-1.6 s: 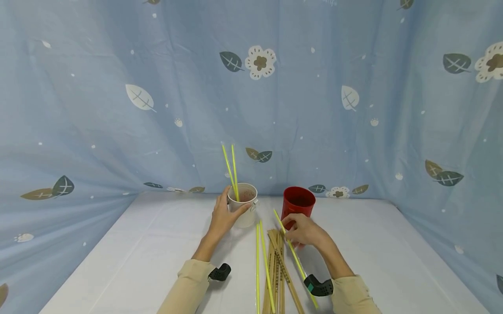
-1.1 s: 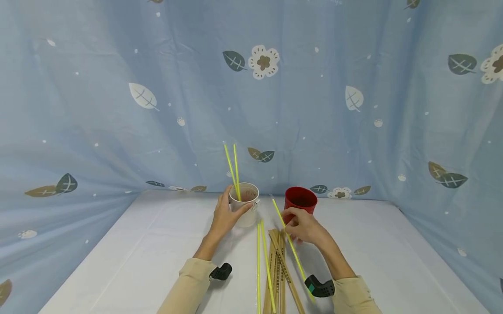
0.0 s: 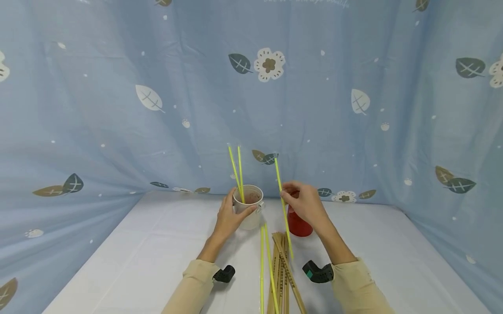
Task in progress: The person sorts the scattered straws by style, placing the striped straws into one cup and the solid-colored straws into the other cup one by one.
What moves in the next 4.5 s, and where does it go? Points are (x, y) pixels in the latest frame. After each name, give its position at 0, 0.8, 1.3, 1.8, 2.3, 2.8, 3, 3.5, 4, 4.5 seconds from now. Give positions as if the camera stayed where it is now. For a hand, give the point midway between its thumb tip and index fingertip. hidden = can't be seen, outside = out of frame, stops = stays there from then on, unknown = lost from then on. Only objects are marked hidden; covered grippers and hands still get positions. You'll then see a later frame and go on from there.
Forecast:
yellow-green straw: (284, 208) (277, 167) (268, 156) (256, 176) (250, 185) (249, 183) (248, 183) (246, 180) stops
right hand: (278, 192) (276, 159) (268, 147) (254, 171) (248, 182) (248, 183) (249, 181) (254, 182) (261, 197) (266, 210)

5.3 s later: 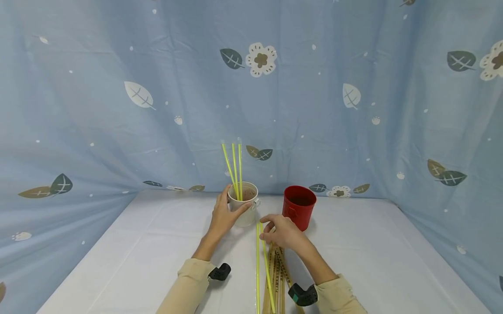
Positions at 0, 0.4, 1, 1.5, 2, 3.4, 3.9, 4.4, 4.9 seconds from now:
yellow-green straw: (267, 267) (267, 267) (264, 267) (265, 267) (268, 263) (256, 266) (259, 267) (262, 267) (266, 267)
right hand: (258, 233) (259, 240) (256, 245) (256, 248) (260, 236) (256, 242) (258, 258) (258, 255) (260, 253)

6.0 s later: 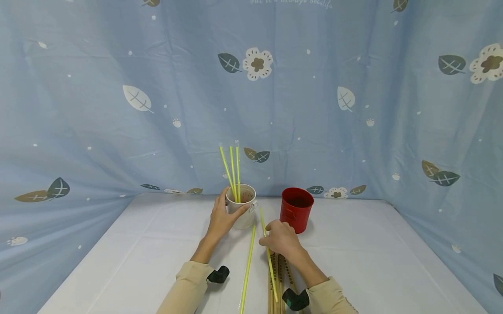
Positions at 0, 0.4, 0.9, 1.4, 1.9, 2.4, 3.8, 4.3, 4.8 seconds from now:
yellow-green straw: (269, 256) (269, 247) (269, 239) (267, 227) (266, 213) (265, 200) (259, 155) (255, 160) (247, 177)
right hand: (262, 237) (263, 231) (264, 225) (265, 214) (265, 201) (263, 188) (258, 153) (253, 159) (244, 178)

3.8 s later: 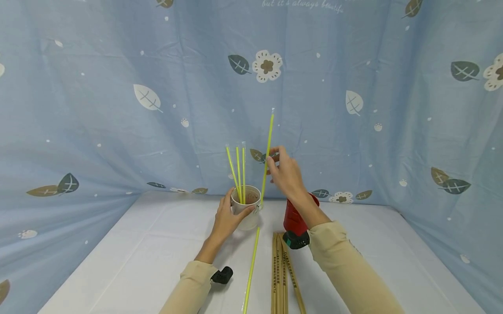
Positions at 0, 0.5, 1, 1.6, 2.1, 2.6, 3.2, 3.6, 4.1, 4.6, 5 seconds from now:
yellow-green straw: (267, 157) (263, 162) (253, 178) stops
right hand: (266, 155) (261, 160) (250, 179) (249, 183) (251, 182) (252, 181) (252, 184) (254, 190) (255, 203) (255, 214) (257, 222)

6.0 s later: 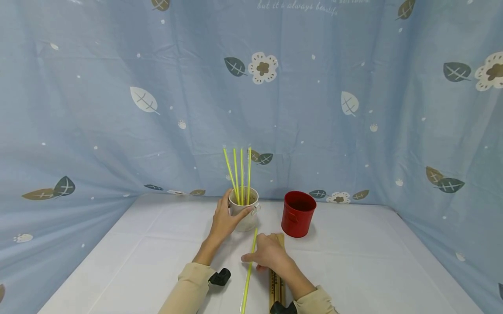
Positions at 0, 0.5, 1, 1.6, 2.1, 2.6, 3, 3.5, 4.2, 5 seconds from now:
yellow-green straw: (249, 271) (249, 271) (251, 271) (254, 273) (256, 272) (258, 270) (261, 268) (263, 264) (264, 258) (268, 246)
right hand: (247, 261) (246, 266) (247, 266) (251, 265) (252, 263) (254, 259) (256, 250) (259, 244) (261, 237) (266, 229)

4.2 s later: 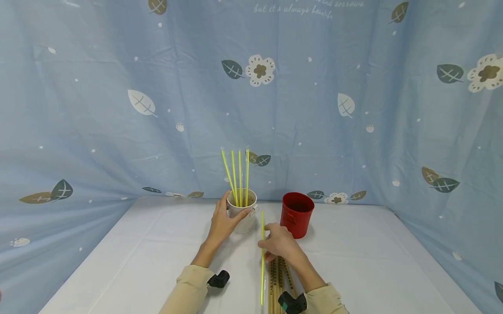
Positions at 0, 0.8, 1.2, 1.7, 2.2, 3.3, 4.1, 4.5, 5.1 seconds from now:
yellow-green straw: (263, 259) (267, 248) (265, 240) (264, 215) (262, 195) (255, 158) (249, 183) (247, 185) (246, 186)
right hand: (260, 238) (264, 231) (264, 227) (262, 204) (260, 190) (252, 157) (247, 186) stops

